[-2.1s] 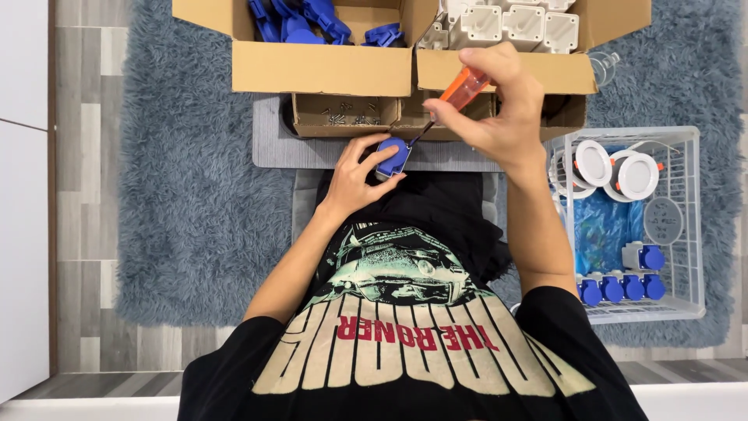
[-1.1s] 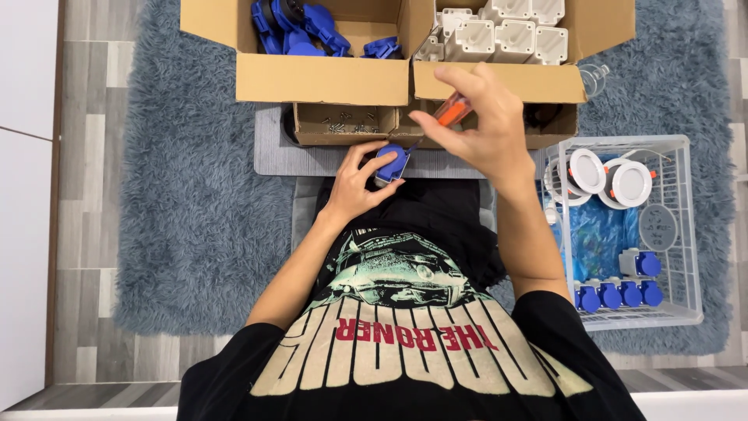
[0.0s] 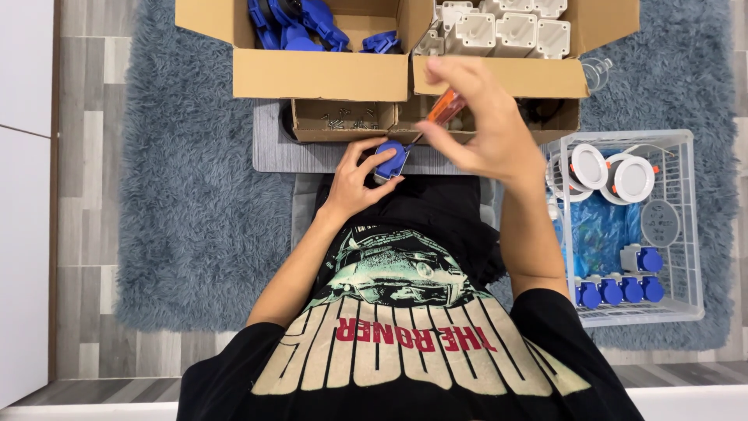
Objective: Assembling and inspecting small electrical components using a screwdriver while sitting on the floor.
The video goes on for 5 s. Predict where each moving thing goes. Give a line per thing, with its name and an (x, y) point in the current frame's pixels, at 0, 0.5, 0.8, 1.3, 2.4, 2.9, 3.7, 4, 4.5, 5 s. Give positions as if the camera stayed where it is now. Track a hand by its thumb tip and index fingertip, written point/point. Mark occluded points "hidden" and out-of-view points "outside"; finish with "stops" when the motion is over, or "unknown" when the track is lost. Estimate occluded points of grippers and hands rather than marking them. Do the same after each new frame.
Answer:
right hand: (421, 123)/(431, 61) (419, 117)/(429, 72) (409, 117)/(423, 65) (419, 113)/(430, 65) (411, 97)/(434, 53) (441, 130)/(429, 64) (435, 137)/(427, 78) (407, 106)/(431, 63) (442, 137)/(427, 90) (427, 119)/(432, 52)

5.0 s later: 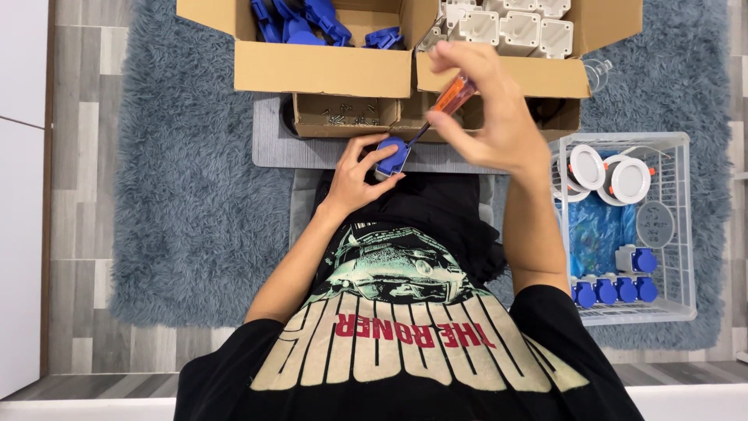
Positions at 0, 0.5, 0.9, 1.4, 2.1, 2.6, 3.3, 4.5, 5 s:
orange-handled screwdriver: (446, 101) (448, 101) (445, 107) (446, 106) (448, 97) (414, 105) (458, 114) (479, 119) (479, 124)
small metal screw: hidden hidden hidden hidden hidden hidden (356, 109) (367, 107) (373, 115)
left hand: (400, 175)/(395, 148) (399, 173)/(395, 146) (400, 174)/(396, 146) (400, 174)/(395, 146) (397, 179)/(396, 144) (398, 174)/(397, 144) (363, 120)/(354, 102) (361, 108)/(365, 106) (369, 118)/(373, 114)
right hand: (432, 113)/(441, 44) (424, 107)/(439, 62) (454, 123)/(438, 57) (422, 100)/(446, 55) (453, 92)/(490, 72) (411, 105)/(434, 86) (492, 108)/(522, 96) (529, 121)/(553, 112) (532, 126)/(555, 117)

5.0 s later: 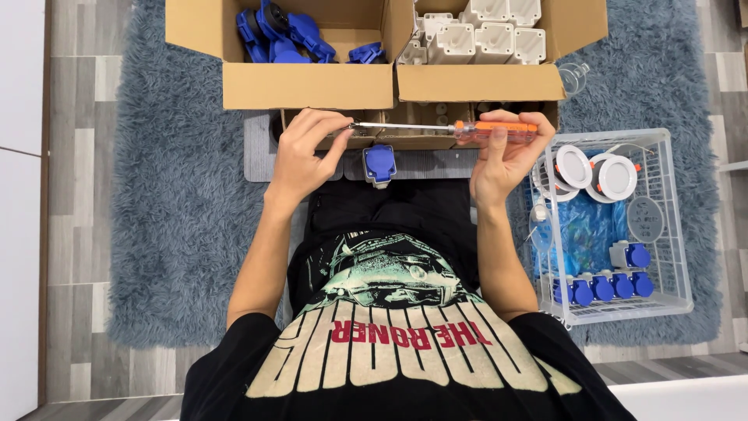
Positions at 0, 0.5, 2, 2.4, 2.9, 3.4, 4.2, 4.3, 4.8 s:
orange-handled screwdriver: (456, 129) (456, 133) (458, 127) (432, 128) (417, 131) (410, 131) (413, 130) (412, 130) (423, 124)
small metal screw: (353, 124) (351, 130) (392, 167) (381, 166) stops
left hand: (349, 128)/(353, 123) (347, 133)/(353, 128) (379, 185)/(373, 152) (387, 184)/(376, 155) (387, 177)/(375, 150) stops
right hand: (506, 128)/(527, 118) (511, 130)/(531, 119) (466, 116)/(506, 78) (429, 131)/(456, 87) (415, 137)/(425, 90) (415, 142)/(405, 91) (401, 135)/(406, 88) (419, 144)/(402, 92) (391, 126)/(414, 78)

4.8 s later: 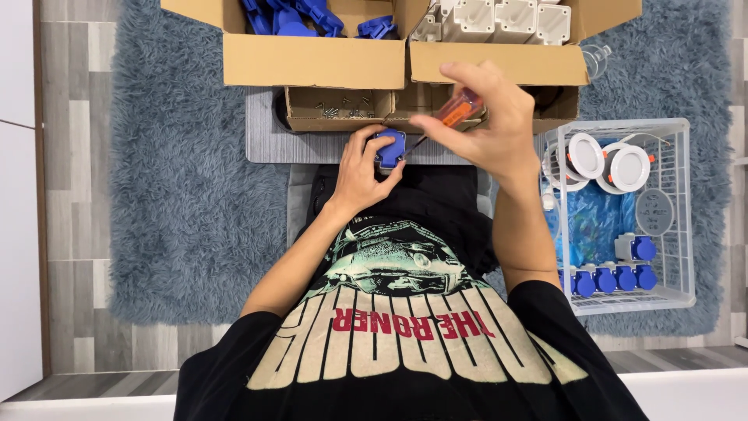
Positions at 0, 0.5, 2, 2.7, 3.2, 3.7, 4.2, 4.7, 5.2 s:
orange-handled screwdriver: (450, 116) (447, 122) (439, 130) (437, 130) (437, 132) (436, 143) (438, 131) (433, 142) (445, 148)
right hand: (415, 116)/(445, 67) (451, 138)/(444, 85) (440, 146)/(428, 80) (402, 125)/(428, 80) (426, 140)/(428, 101) (441, 143)/(419, 95) (412, 124)/(426, 87) (423, 152)/(427, 108) (427, 148)/(477, 106)

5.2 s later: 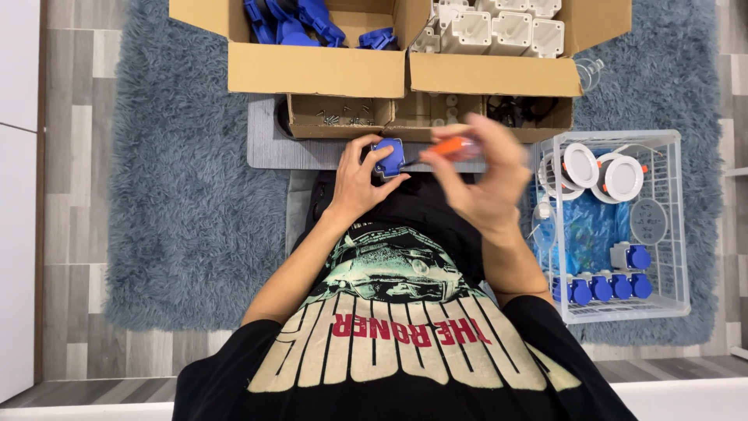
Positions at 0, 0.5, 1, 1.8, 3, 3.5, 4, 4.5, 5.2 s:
orange-handled screwdriver: (442, 150) (373, 239) (397, 218) stops
white socket box with blue cover: (388, 158) (381, 161) (379, 179) (403, 190) (404, 193) (397, 193) (406, 197) (402, 200) (407, 197)
left hand: (405, 174)/(393, 148) (398, 180)/(386, 150) (388, 199)/(370, 153) (397, 214)/(392, 165) (396, 213)/(393, 169) (394, 214)/(393, 175) (404, 221)/(402, 175) (397, 211)/(401, 180) (400, 226)/(399, 174)
right hand: (424, 150)/(472, 108) (384, 243)/(361, 231) (397, 221)/(388, 205) (413, 211)/(422, 167) (410, 214)/(419, 174) (399, 224)/(413, 168) (412, 203)/(413, 173) (401, 225)/(415, 179) (405, 216)/(420, 171)

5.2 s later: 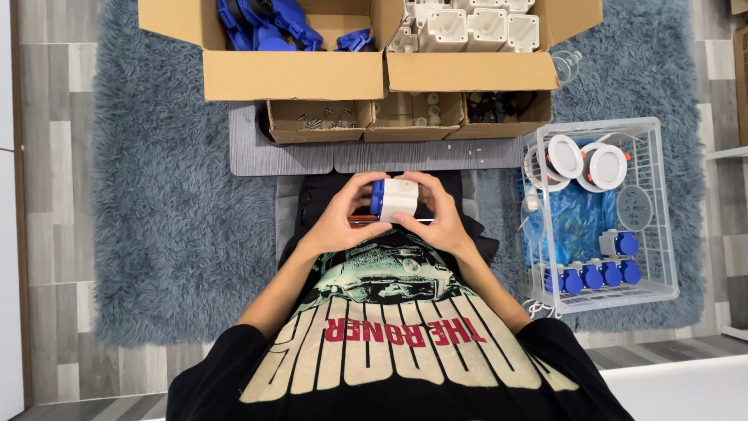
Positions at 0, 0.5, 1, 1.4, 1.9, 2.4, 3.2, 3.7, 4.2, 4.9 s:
white socket box with blue cover: (395, 199) (399, 205) (397, 199) (392, 203) (395, 193) (390, 204) (393, 196) (395, 200) (413, 205) (617, 243)
left hand: (389, 228)/(385, 176) (383, 211)/(383, 175) (392, 217)/(383, 170) (385, 205)/(391, 171) (394, 222)/(396, 187) (380, 208)/(386, 176) (390, 215)/(386, 172) (391, 213)/(389, 178) (401, 223)/(418, 206) (419, 246)/(430, 239)
right hand: (394, 218)/(406, 173) (393, 224)/(402, 182) (390, 217)/(410, 188) (386, 223)/(400, 185) (398, 205)/(403, 163) (391, 219)/(397, 187) (393, 220)/(404, 171) (394, 228)/(402, 183) (411, 220)/(417, 182) (608, 244)/(629, 242)

